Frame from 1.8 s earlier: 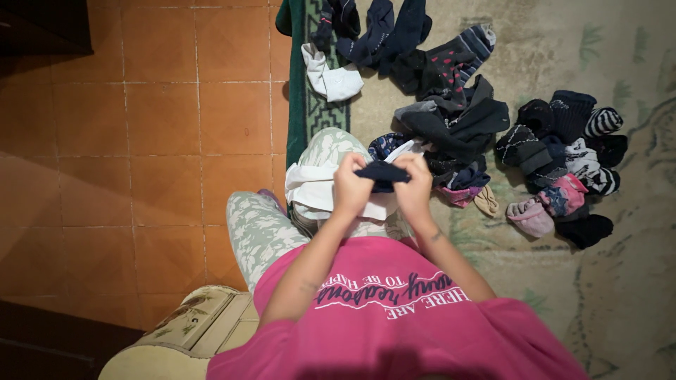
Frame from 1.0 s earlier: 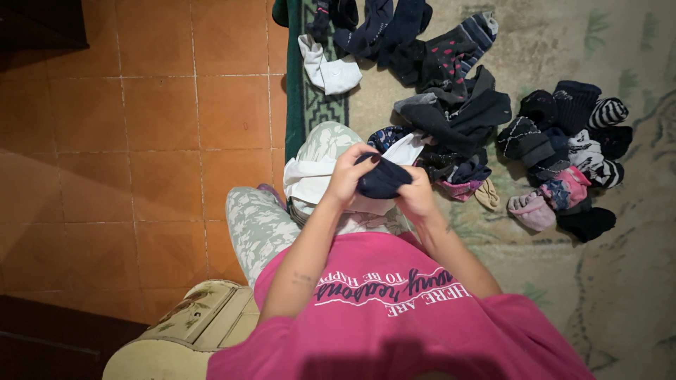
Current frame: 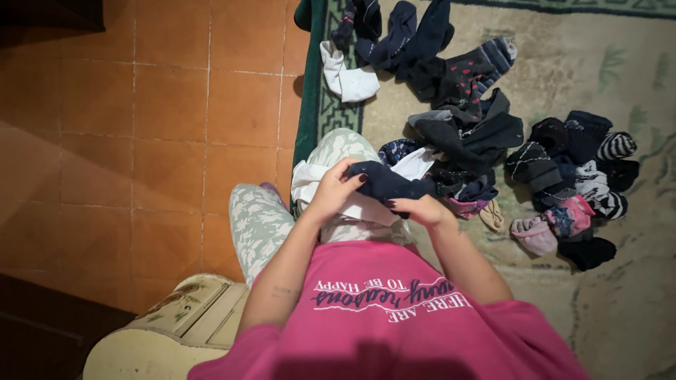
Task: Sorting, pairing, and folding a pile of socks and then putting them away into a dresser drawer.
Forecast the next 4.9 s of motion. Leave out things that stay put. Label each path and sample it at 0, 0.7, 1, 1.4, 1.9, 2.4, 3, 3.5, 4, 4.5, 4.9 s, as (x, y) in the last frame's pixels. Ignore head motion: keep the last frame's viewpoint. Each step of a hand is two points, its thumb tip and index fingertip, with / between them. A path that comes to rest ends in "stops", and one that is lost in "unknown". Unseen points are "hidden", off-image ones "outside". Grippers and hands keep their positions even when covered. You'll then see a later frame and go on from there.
plain navy sock: (388, 185) (368, 191) (368, 196) (364, 199) (364, 203) (364, 203) (364, 203) (364, 203) (339, 202) (366, 198) (388, 176)
plain navy sock: (430, 34) (430, 34) (430, 34) (430, 34) (431, 28) (429, 91) (350, 182) (344, 193) (348, 194) (374, 192) (388, 171)
left hand: (362, 177)/(365, 164) (294, 171)/(301, 170) (334, 190)/(329, 173) (365, 214)/(362, 182) (404, 85)/(407, 73) (420, 109)/(425, 93) (322, 179)/(318, 161) (297, 199)/(282, 181) (394, 220)/(388, 193) (373, 206)/(370, 186) (377, 173)/(372, 146)
right hand: (394, 204)/(386, 190) (439, 174)/(436, 175) (406, 193)/(419, 177) (383, 225)/(383, 192) (414, 62)/(424, 41) (446, 80)/(454, 66) (369, 220)/(355, 211) (407, 214)/(391, 205) (402, 204)/(410, 186) (416, 193)/(418, 181) (445, 192)/(445, 190)

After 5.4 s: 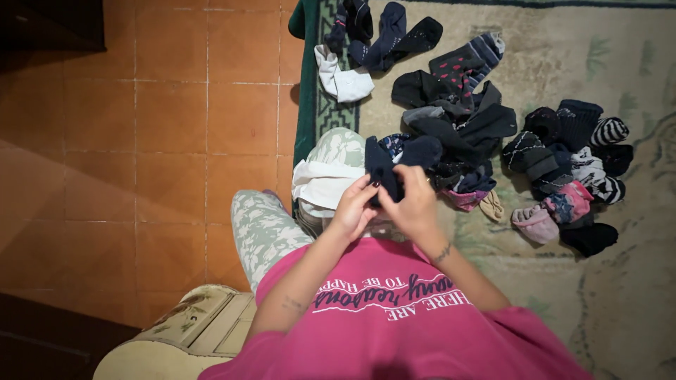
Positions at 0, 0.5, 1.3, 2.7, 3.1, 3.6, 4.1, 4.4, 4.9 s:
plain navy sock: (387, 174) (391, 177) (392, 206) (536, 184) (524, 197) stops
plain navy sock: (389, 165) (394, 167) (395, 201) (537, 182) (524, 194) stops
charcoal sock: (470, 129) (470, 129) (470, 129) (457, 121) (384, 100) (374, 82) (366, 88) stops
black, grey and blue ankle sock: hidden hidden hidden (464, 178) (449, 170) (521, 151) (501, 145) (494, 141) (494, 141)
grey polka-dot sock: hidden hidden hidden hidden (439, 126) (439, 126) (425, 124) (391, 103) (402, 107)
black sock with music notes: hidden hidden hidden hidden hidden (449, 160) (456, 155) (512, 131) (447, 169)
navy sock with pink motifs: hidden hidden hidden (482, 183) (478, 182) (474, 202) (471, 225) stops
navy sock with pink stripe: hidden hidden hidden hidden (471, 138) (471, 138) (482, 121) (488, 110) (493, 116)
grey sock with blue patch: hidden hidden hidden (485, 103) (485, 103) (485, 103) (481, 110) (510, 82) (503, 87)
left hand: (375, 184)/(384, 176) (378, 192)/(383, 183) (376, 182)/(385, 181) (423, 143)/(435, 134) (379, 112)/(376, 97) (382, 106)/(381, 73) (408, 138)/(414, 127) (387, 118)/(382, 106) (396, 136)/(400, 108)
right hand: (382, 188)/(396, 169) (411, 192)/(403, 177) (411, 199)/(417, 184) (507, 190)/(517, 178) (448, 182)/(449, 175) (497, 188)/(511, 177) (474, 162)/(469, 151) (533, 136)/(547, 132) (464, 171)/(463, 173)

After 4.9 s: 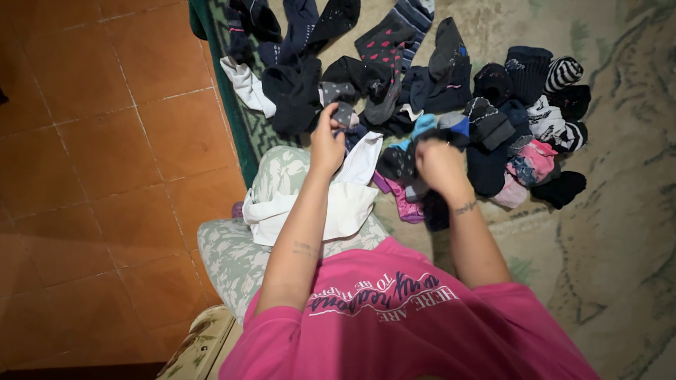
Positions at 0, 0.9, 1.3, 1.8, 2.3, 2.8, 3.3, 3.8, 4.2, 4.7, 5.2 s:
black, grey and blue ankle sock: (449, 132) (449, 132) (449, 132) (449, 132) (449, 132) (449, 132) (449, 132) (449, 132) (441, 160) (401, 196) (373, 230)
blue patterned ankle sock: (354, 135) (329, 176) (336, 217) (317, 219) (394, 185) (425, 180) (348, 236) (316, 219) (320, 232) (297, 235) (297, 235)
navy sock with pink stripe: (438, 90) (406, 114) (402, 125) stops
white sock: (327, 211) (327, 211) (327, 211) (327, 211) (293, 225) (315, 166) (276, 221) (256, 226) stops
left hand: (341, 137)/(336, 105) (318, 140)/(318, 134) (335, 194)/(331, 177) (283, 223)/(283, 217) (334, 250)/(327, 214) (302, 205)/(304, 193) (340, 234)/(336, 218) (285, 225)/(271, 203) (321, 222)/(317, 208) (391, 199)/(402, 185) (353, 240)/(380, 215)
right hand: (421, 157)/(421, 158) (424, 128)/(421, 105) (354, 191)/(349, 180) (370, 192)/(368, 185) (443, 173)/(455, 163) (478, 171)/(476, 154) (384, 230)/(373, 209) (376, 214)/(373, 192) (432, 191)/(430, 176) (389, 234)/(391, 220) (406, 236)/(397, 205)

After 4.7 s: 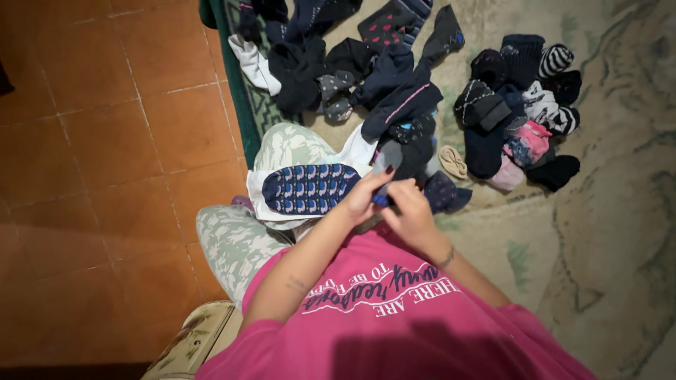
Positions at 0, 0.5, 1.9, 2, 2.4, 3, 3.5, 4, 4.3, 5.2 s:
black, grey and blue ankle sock: (399, 169) (366, 201) (303, 203) (312, 202) (321, 194) (300, 180) (287, 171) stops
blue patterned ankle sock: (311, 189) (311, 189) (311, 189) (311, 189) (352, 171) (287, 194) (316, 190) (316, 190) (316, 190) hidden
navy sock with pink motifs: (447, 193) (447, 193) (447, 193) (447, 193) (447, 193) (447, 193) (433, 183) (411, 194) (349, 191) (328, 186)
left hand: (390, 172)/(400, 161) (353, 200)/(380, 179) (274, 198)/(251, 168) (300, 197)/(282, 168) (350, 215)/(325, 172) (309, 209)/(303, 182) (261, 203)/(255, 173) (414, 215)/(417, 168) (335, 181)/(332, 165) (320, 200)/(305, 170)
right hand: (388, 205)/(390, 190) (405, 204)/(396, 173) (364, 202)/(353, 186) (370, 199)/(357, 184) (411, 157)/(414, 144) (354, 180)/(348, 169) (431, 184)/(437, 165) (416, 208)/(419, 180) (374, 209)/(372, 190) (343, 204)/(335, 166)

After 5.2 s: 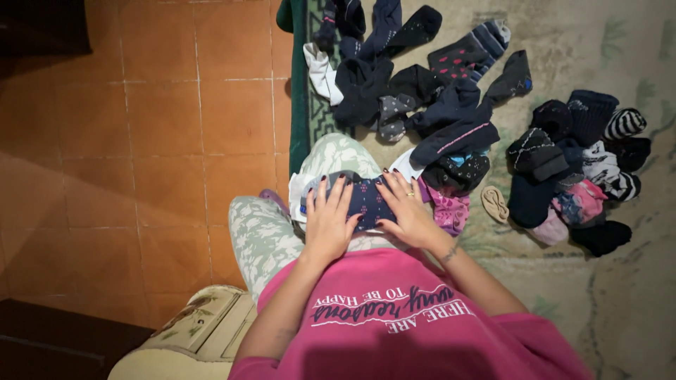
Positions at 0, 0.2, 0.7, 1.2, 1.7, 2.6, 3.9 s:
navy sock with white diamonds: (380, 30) (380, 30) (368, 34) (393, 82) (379, 160) (356, 204) (324, 211)
left hand: (359, 215)/(351, 184) (358, 168)/(344, 136) (371, 46)/(364, 41) (392, 55)/(410, 27) (334, 145)/(330, 129) (364, 219)/(360, 196) (447, 204)/(443, 157)
right hand: (379, 223)/(379, 185) (387, 182)/(393, 143) (399, 121)/(394, 106) (425, 87)/(438, 42) (438, 140)/(440, 133) (390, 213)/(387, 196) (473, 185)/(476, 177)

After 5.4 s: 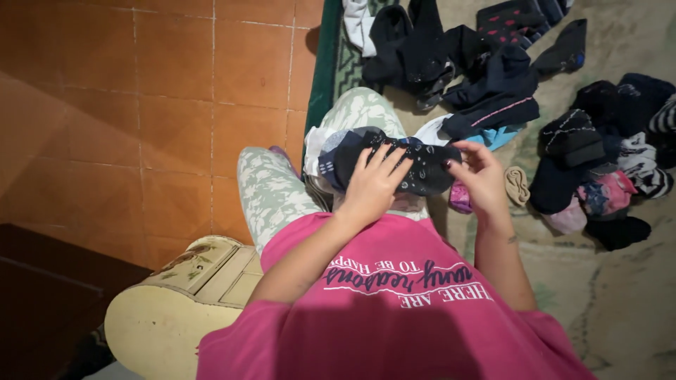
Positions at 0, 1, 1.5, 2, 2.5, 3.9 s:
black sock with music notes: (410, 166) (411, 164) (441, 166) (481, 180) stops
navy sock with pink stripe: (491, 116) (491, 116) (489, 118) (497, 158) (405, 170) (391, 175)
left hand: (395, 190)/(409, 159) (395, 202)/(396, 176) (405, 210)/(417, 177) (490, 184)/(499, 129) (409, 160)/(405, 138) (395, 187)/(391, 150)
right hand: (447, 166)/(453, 147) (417, 201)/(415, 172) (481, 141)/(486, 117) (520, 164)/(519, 144) (446, 186)/(445, 165) (422, 170)/(435, 130)

